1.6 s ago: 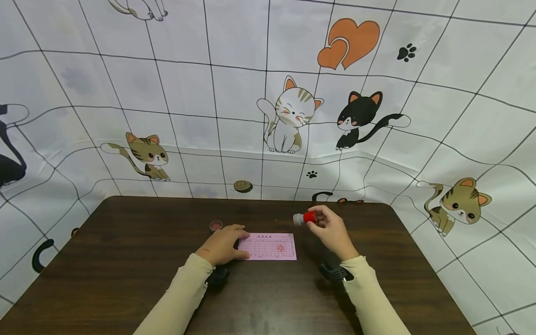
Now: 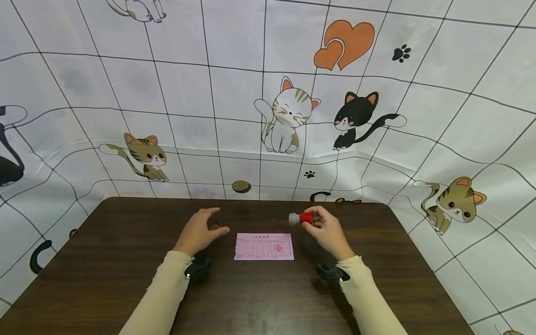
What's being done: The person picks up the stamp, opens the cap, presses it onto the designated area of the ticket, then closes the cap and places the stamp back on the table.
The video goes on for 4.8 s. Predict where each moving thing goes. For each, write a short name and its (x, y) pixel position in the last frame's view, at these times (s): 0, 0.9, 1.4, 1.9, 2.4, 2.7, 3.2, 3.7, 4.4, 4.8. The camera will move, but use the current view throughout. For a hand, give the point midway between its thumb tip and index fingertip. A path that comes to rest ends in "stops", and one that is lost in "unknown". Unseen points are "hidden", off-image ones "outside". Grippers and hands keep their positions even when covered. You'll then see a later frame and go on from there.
red stamp with grey base: (303, 219) (301, 221) (300, 221) (300, 221) (299, 221) (297, 222) (295, 224) (293, 224) (290, 222) (285, 224)
round translucent stamp cap: (215, 226) (215, 226) (215, 225) (216, 222) (218, 220) (221, 218) (227, 220) (237, 221) (252, 223) (259, 226)
left hand: (222, 219) (215, 226) (216, 225) (217, 222) (219, 221) (222, 220) (228, 219) (237, 220) (252, 223) (259, 227)
right hand: (301, 218) (299, 220) (299, 221) (299, 220) (298, 221) (296, 222) (294, 223) (292, 223) (289, 223) (284, 224)

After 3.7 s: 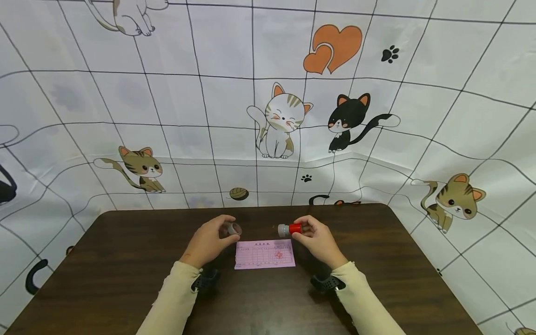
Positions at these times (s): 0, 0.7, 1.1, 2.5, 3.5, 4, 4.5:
red stamp with grey base: (291, 229) (288, 228) (283, 229) (278, 230) (278, 236) stops
round translucent stamp cap: (234, 229) (250, 230) (257, 233) (263, 232) stops
left hand: (234, 227) (250, 230) (257, 233) (264, 234) stops
right hand: (291, 229) (287, 229) (283, 230) (276, 232) (272, 238) stops

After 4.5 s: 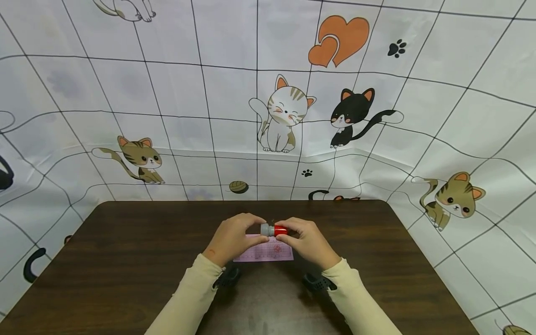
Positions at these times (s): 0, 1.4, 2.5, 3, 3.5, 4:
red stamp with grey base: (278, 230) (278, 232) (279, 228) (292, 223) (298, 220) (301, 214)
round translucent stamp cap: (265, 230) (265, 232) (265, 229) (280, 223) (286, 219) (290, 213)
left hand: (264, 230) (265, 235) (265, 229) (246, 234) (243, 240) (243, 245)
right hand: (272, 233) (272, 234) (276, 229) (289, 224) (295, 220) (299, 213)

